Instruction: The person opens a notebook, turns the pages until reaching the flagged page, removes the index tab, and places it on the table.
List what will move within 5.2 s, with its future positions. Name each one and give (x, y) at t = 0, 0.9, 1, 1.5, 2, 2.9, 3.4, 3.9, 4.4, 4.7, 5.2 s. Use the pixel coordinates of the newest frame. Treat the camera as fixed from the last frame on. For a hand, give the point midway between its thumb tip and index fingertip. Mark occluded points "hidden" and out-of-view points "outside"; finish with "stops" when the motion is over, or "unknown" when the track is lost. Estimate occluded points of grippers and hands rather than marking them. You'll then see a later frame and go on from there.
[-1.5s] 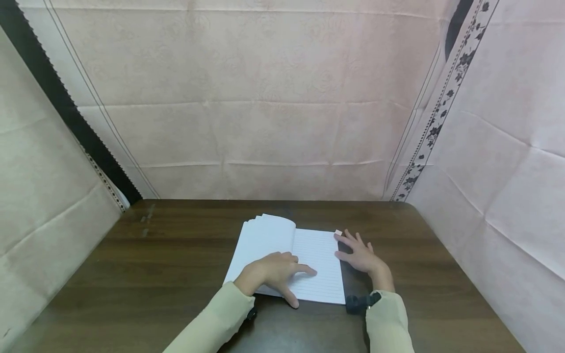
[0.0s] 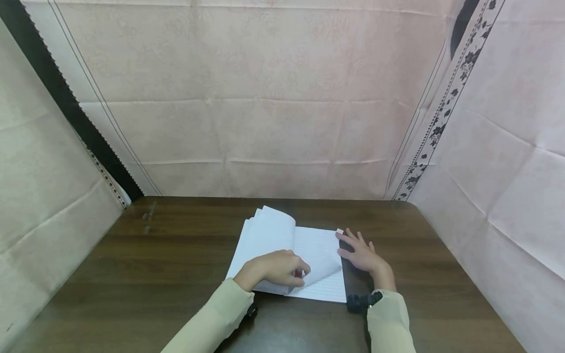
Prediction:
left hand: (301, 285) (298, 279) (299, 275) (306, 245) (282, 247) (257, 265) (253, 269) (261, 268) (281, 265) (282, 272) (297, 282)

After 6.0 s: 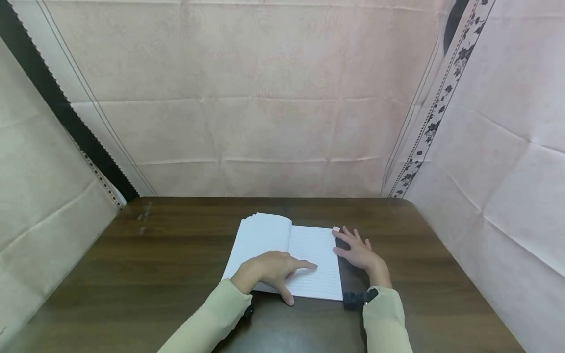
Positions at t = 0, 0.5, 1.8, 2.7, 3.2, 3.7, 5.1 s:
left hand: (303, 286) (303, 286) (298, 248) (272, 253) (255, 266) (252, 268) (294, 267)

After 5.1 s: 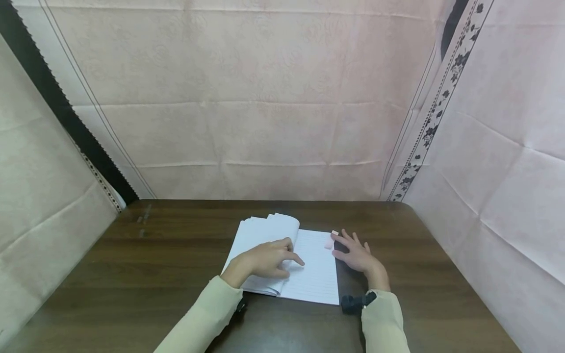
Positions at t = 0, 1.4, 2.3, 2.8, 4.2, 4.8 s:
white lined notebook: (285, 263) (261, 275) stops
pink index tab: (331, 241) (311, 249) (322, 245) (331, 251) (337, 256) (338, 257)
left hand: (293, 270) (280, 277) (279, 271) stops
right hand: (331, 244) (304, 246) (315, 246) (327, 252) (332, 256) (332, 248)

